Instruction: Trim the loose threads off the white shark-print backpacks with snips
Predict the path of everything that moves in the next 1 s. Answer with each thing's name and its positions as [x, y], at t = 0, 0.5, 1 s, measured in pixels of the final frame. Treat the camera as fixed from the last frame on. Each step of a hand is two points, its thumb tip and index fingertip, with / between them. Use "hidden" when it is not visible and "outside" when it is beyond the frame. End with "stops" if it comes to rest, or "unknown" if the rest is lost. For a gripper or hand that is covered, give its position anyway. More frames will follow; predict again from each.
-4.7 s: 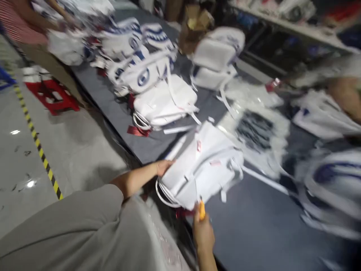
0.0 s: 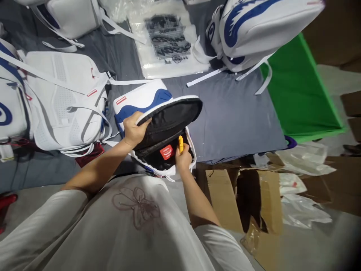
orange tool with thin metal tip: [181, 145] [184, 151] [217, 152]
white shark-print backpack: [153, 124] [157, 125] [167, 128]
left hand: [152, 119]/[147, 123] [169, 125]/[161, 126] [166, 127]/[159, 129]
right hand: [174, 149]/[178, 146] [182, 153]/[185, 150] [219, 159]/[219, 157]

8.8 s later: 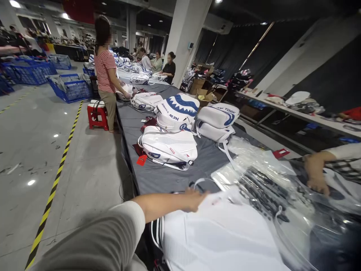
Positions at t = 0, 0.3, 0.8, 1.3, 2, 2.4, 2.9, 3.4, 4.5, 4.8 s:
orange tool with thin metal tip: hidden hidden outside [232, 225] outside outside outside outside outside outside
white shark-print backpack: [220, 235] [218, 233] [206, 226] [208, 222] [208, 225] [213, 228] [214, 230] [217, 228] stops
left hand: [199, 214]/[211, 196] [181, 205]/[183, 190] [181, 195]/[179, 207] [180, 201]/[177, 204] [196, 244]/[195, 241] [194, 258]/[204, 249] [180, 192]/[179, 196] [188, 192]/[189, 210] [185, 192]/[191, 210] [186, 192]/[193, 211]

